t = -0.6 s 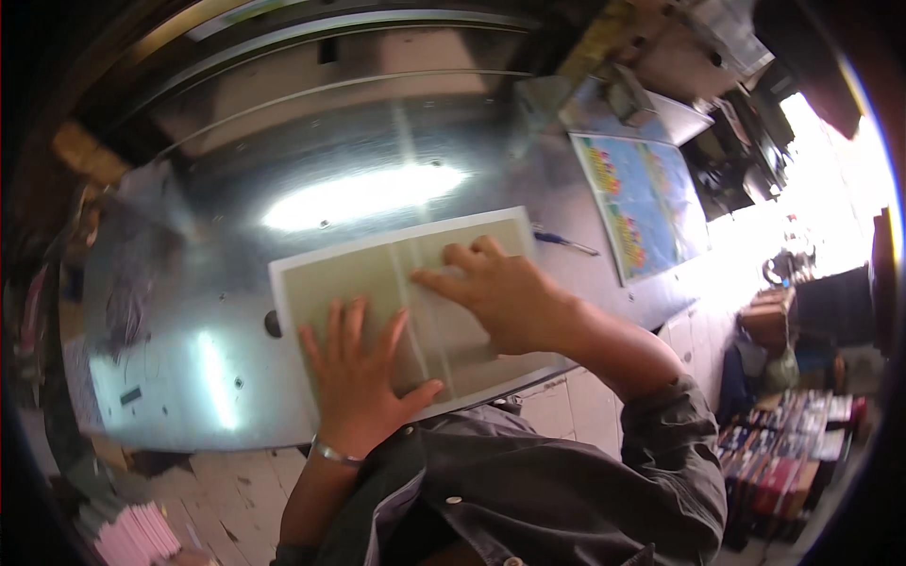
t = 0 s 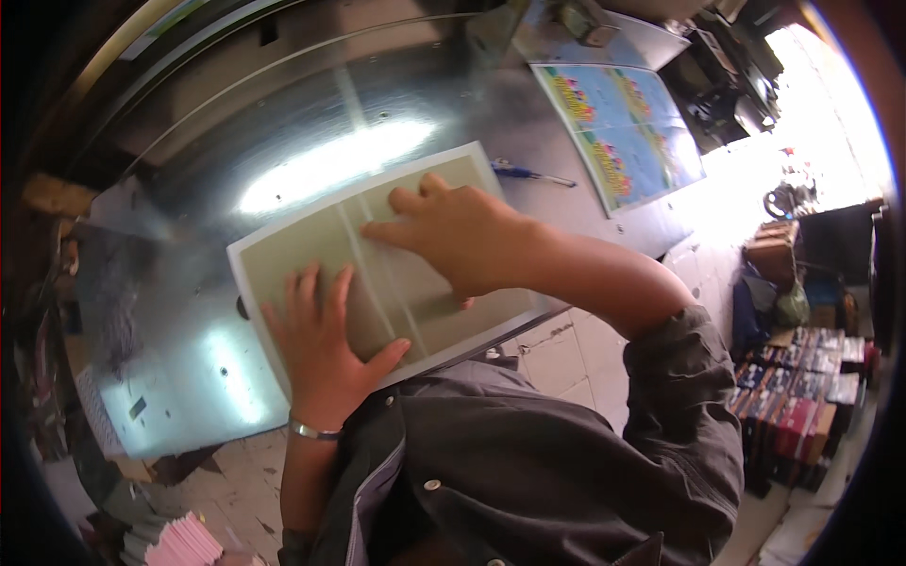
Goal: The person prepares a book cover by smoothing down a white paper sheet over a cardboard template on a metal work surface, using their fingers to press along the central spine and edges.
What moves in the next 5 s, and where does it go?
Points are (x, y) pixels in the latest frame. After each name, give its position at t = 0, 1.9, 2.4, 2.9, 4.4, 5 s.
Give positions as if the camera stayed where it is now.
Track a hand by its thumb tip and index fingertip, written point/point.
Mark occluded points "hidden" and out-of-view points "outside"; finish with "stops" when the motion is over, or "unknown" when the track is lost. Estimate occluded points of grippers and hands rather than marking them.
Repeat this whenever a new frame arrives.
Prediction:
left hand: (403, 340)/(343, 265) (427, 319)/(370, 252) (419, 327)/(371, 258) (406, 330)/(361, 258) (396, 323)/(348, 258) (403, 327)/(352, 259)
right hand: (462, 289)/(368, 229) (491, 276)/(390, 214) (484, 282)/(386, 217) (477, 284)/(380, 220) (473, 286)/(377, 224) unknown

